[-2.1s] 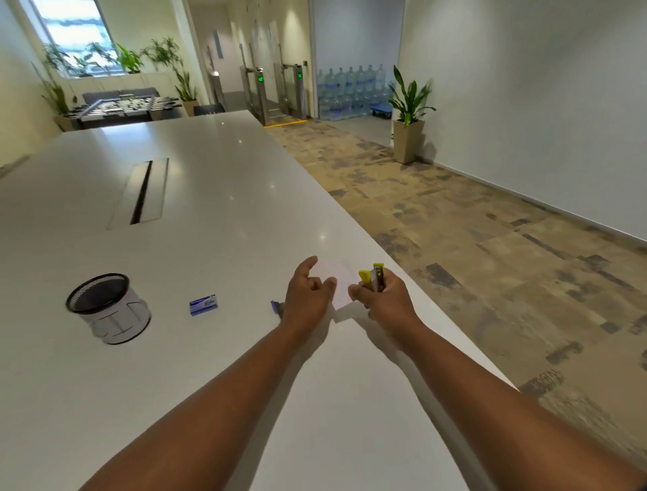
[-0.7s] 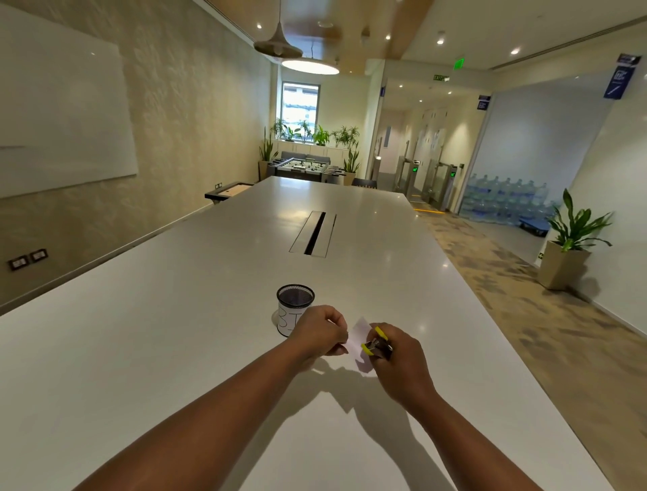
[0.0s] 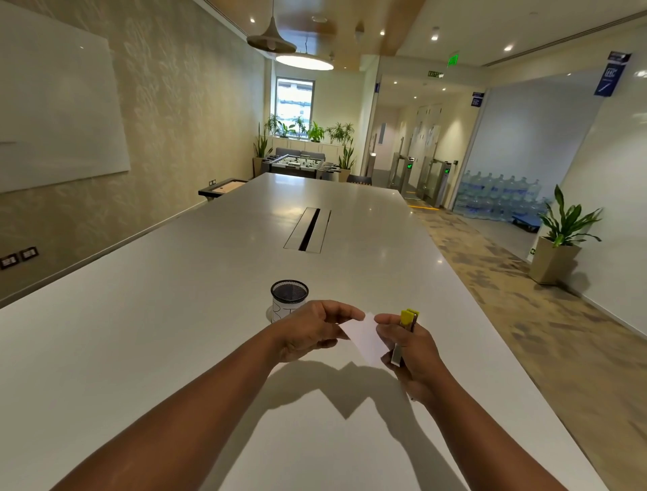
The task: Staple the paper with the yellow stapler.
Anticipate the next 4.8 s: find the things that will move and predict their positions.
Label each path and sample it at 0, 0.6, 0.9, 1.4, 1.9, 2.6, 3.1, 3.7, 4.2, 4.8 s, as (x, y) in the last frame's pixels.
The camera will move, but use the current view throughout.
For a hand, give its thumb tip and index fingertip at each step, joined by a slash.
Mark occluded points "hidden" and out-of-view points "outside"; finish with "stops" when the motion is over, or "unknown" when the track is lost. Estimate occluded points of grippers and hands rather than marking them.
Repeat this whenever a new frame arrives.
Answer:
yellow stapler: (402, 335) (402, 326) (406, 326) (388, 324) (392, 328) (387, 327) (384, 328) (379, 333) (395, 336) (380, 336)
small pale pink paper: (366, 337) (360, 325) (361, 335) (357, 347) (346, 333) (346, 342) (348, 347) (349, 337) (355, 343) (358, 363)
left hand: (339, 338)/(363, 322) (345, 322)/(346, 315) (343, 327)/(350, 321) (338, 324)/(356, 328) (352, 316)/(346, 304) (358, 324)/(359, 309) (354, 324)/(354, 317) (344, 317)/(346, 310) (346, 323)/(348, 315) (363, 333)/(360, 336)
right hand: (379, 331)/(377, 323) (371, 332)/(380, 335) (375, 338)/(378, 334) (362, 330)/(358, 331) (361, 327)/(357, 323) (359, 327)/(364, 338) (354, 323)/(367, 339) (351, 337)/(355, 337) (371, 328)/(363, 333) (360, 336)/(365, 346)

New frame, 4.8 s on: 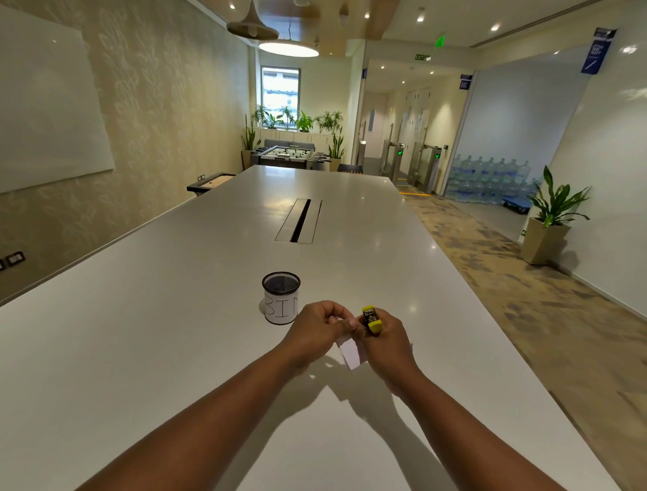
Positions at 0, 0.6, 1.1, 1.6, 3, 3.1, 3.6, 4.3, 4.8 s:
yellow stapler: (371, 322) (367, 327) (369, 326) (392, 315) (355, 338) (354, 338) (353, 341) (358, 348) (358, 352)
small pale pink paper: (351, 350) (344, 349) (342, 339) (349, 320) (350, 314) (350, 314) (349, 314) (352, 323) (350, 324)
left hand: (355, 321)/(352, 323) (341, 317)/(343, 324) (327, 307)/(332, 317) (334, 320)/(334, 316) (331, 309)/(336, 302) (331, 309)/(336, 303) (330, 311)/(335, 305) (338, 318)/(341, 313) (355, 326)/(355, 319)
right hand: (352, 323)/(357, 333) (351, 333)/(360, 333) (353, 332)/(359, 327) (375, 300)/(375, 322) (348, 317)/(343, 312) (348, 316)/(342, 312) (344, 318)/(340, 314) (349, 325)/(345, 320) (347, 325)/(346, 319)

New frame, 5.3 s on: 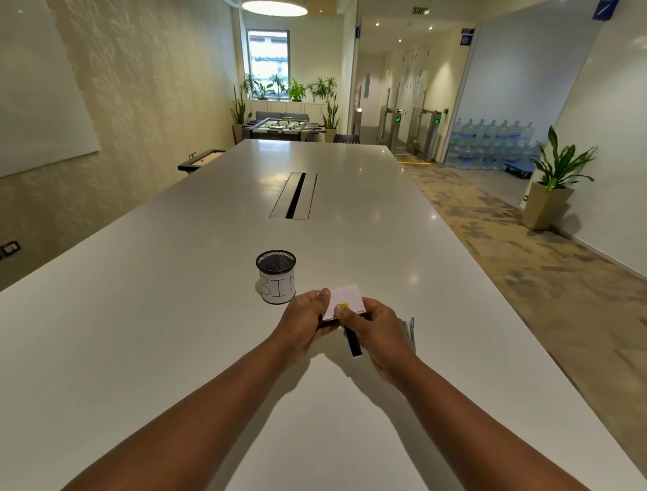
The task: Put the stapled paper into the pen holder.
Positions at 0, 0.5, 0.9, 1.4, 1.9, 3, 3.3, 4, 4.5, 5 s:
small pale pink paper: (344, 301) (318, 297) (318, 295) (334, 285) (344, 282) (355, 309) (353, 310) (354, 311) (355, 313) (352, 309)
left hand: (324, 289)/(335, 296) (298, 290)/(308, 294) (300, 288)/(310, 293) (320, 271)/(327, 278) (330, 268)/(336, 263) (350, 306)/(347, 297) (348, 306)/(346, 301) (352, 310)/(347, 301) (349, 310)/(345, 303) (346, 310)/(345, 301)
right hand: (338, 308)/(339, 310) (349, 314)/(367, 316) (340, 322)/(364, 321) (343, 303)/(344, 276) (360, 283)/(352, 267) (360, 315)/(358, 296) (362, 317)/(360, 298) (360, 315)/(358, 297) stops

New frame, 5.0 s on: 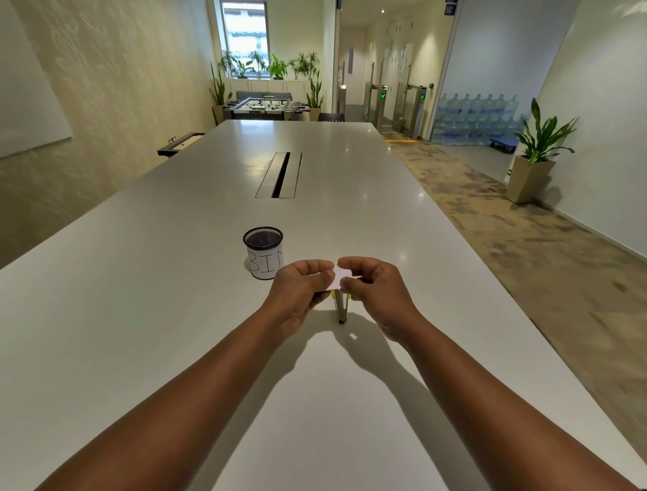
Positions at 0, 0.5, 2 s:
left hand: (332, 278)/(331, 269) (330, 283)/(328, 267) (238, 283)/(246, 280)
right hand: (345, 284)/(340, 264) (344, 281)/(338, 262) (278, 236)/(270, 233)

